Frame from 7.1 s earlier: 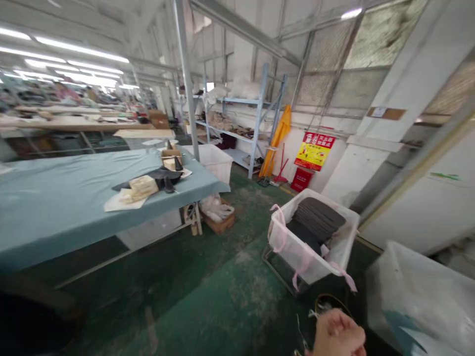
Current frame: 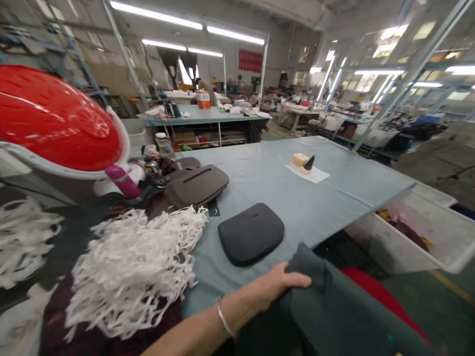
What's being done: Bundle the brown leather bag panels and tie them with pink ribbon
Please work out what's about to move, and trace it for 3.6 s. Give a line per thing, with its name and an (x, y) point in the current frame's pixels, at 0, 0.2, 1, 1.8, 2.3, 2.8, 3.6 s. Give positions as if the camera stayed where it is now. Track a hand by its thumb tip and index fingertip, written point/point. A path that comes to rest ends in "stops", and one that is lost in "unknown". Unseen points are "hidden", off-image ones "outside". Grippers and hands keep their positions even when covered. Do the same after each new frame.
dark leather panels with brown backing: (345, 311) (320, 240) (253, 221) (255, 219) (261, 219) (263, 215) (283, 209)
left hand: (308, 280)/(304, 271) (282, 205)/(281, 204) unknown

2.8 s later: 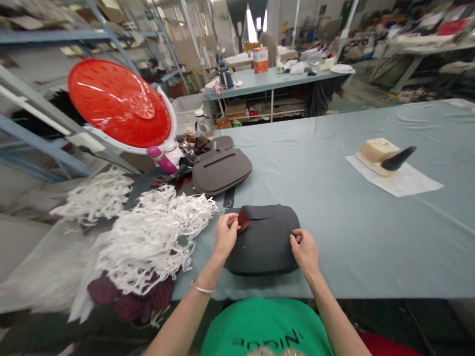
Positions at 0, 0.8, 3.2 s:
dark leather panels with brown backing: (263, 237) (289, 245) (250, 238)
left hand: (236, 221)/(237, 217) (285, 251)/(285, 237) unknown
right hand: (292, 236)/(293, 234) (301, 229)/(297, 224) (265, 227)/(264, 223)

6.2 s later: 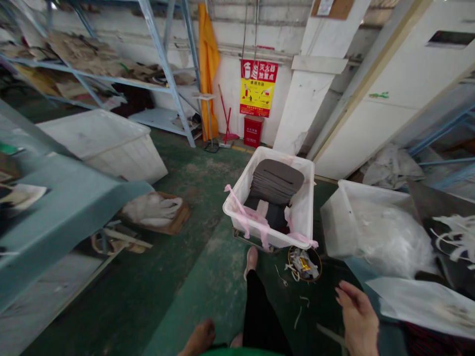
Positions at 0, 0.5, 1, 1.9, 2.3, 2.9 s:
beige fabric strip: (262, 209) (262, 209) hidden hidden (306, 195) (306, 195)
pink ribbon: (260, 223) (260, 223) (243, 212) (288, 230) (283, 216) (285, 226)
left hand: (209, 334)/(215, 333) (224, 241)/(226, 244) (254, 196)/(256, 197) (259, 215)/(260, 214) (252, 216)/(250, 216) (251, 205)/(248, 203)

